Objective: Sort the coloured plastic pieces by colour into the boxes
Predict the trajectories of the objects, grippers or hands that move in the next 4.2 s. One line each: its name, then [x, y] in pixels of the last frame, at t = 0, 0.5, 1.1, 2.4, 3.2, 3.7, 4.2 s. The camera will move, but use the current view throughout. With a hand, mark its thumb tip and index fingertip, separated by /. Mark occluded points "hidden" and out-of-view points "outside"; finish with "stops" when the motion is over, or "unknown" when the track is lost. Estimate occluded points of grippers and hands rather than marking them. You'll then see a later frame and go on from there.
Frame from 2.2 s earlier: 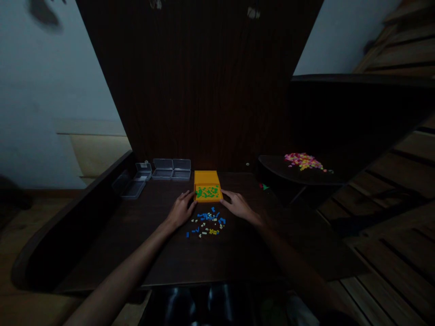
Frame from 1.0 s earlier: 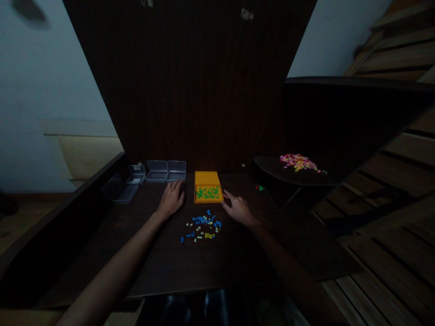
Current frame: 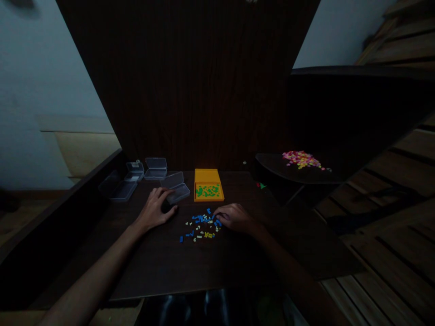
clear hinged plastic box: [175, 188] [175, 188] [176, 187] [188, 192] stops
left hand: [175, 206]/[175, 192] [176, 202]/[168, 188] [177, 199]/[172, 185] [189, 209]/[184, 188] stops
right hand: [219, 218]/[213, 217] [218, 216]/[213, 217] [217, 215]/[214, 216] [210, 196]/[207, 196] [212, 213]/[208, 207] [214, 212]/[211, 208] [213, 213]/[214, 212]

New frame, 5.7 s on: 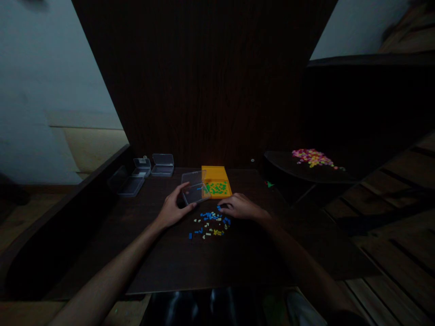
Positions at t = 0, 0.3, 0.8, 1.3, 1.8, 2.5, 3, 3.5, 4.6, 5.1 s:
right hand: [222, 211]/[218, 207] [222, 211]/[220, 208] [222, 211]/[221, 207] [221, 210]/[224, 209] [222, 211]/[220, 209] [222, 211]/[221, 210] [222, 210]/[221, 210] [219, 208]/[218, 208] [210, 198]/[207, 197] [213, 214]/[209, 214]

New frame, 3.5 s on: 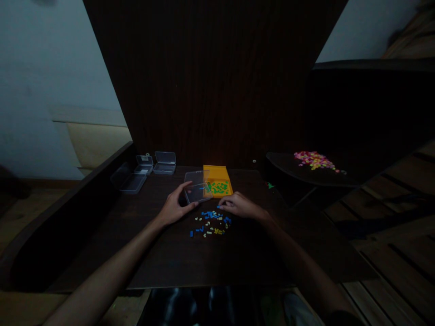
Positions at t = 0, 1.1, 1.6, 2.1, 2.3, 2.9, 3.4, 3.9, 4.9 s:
right hand: [220, 207]/[219, 207] [212, 197]/[208, 197] [214, 213]/[210, 214] [217, 213]/[208, 212] [217, 211]/[209, 211] [216, 210]/[211, 211] [210, 194]/[208, 193] [210, 193]/[206, 192] [215, 207]/[212, 209]

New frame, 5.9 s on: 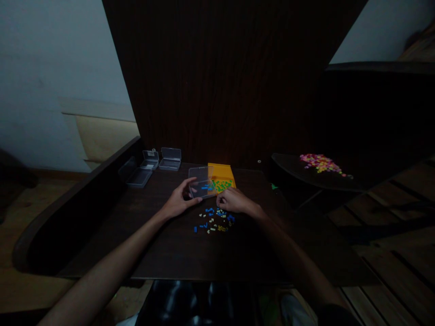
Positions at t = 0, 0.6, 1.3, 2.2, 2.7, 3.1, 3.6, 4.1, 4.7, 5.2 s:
right hand: [221, 204]/[218, 207] [217, 200]/[215, 201] [205, 190]/[201, 189] [220, 201]/[217, 202] [205, 195]/[202, 194] [210, 193]/[206, 192] [221, 207]/[217, 209] [220, 207]/[217, 209] [217, 197]/[215, 199] [207, 193]/[205, 193]

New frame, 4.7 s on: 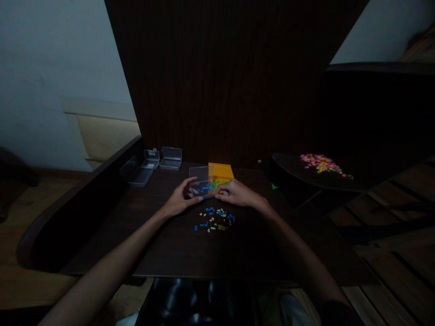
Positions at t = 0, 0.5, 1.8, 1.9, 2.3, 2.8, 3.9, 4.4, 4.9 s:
right hand: [218, 197]/[216, 198] [207, 193]/[205, 192] [213, 209]/[210, 210] [213, 209]/[210, 210] [214, 199]/[210, 200] [201, 189]/[199, 190] [204, 190]/[198, 191] [214, 192]/[208, 192] [213, 208]/[212, 207]

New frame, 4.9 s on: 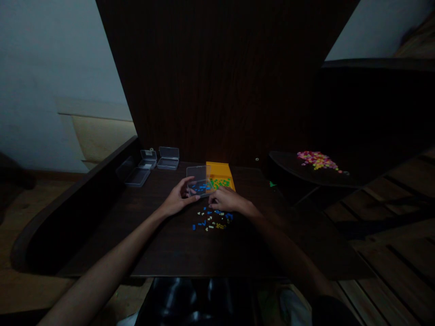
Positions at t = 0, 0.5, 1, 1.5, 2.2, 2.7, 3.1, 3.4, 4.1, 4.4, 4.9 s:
right hand: [211, 207]/[210, 206] [207, 191]/[204, 191] [201, 190]/[197, 188] [215, 200]/[212, 200] [215, 207]/[213, 207] [213, 211]/[211, 208] [213, 209]/[211, 208] [212, 203]/[210, 202] [204, 187]/[203, 187] [208, 186]/[206, 186] [209, 207]/[205, 207]

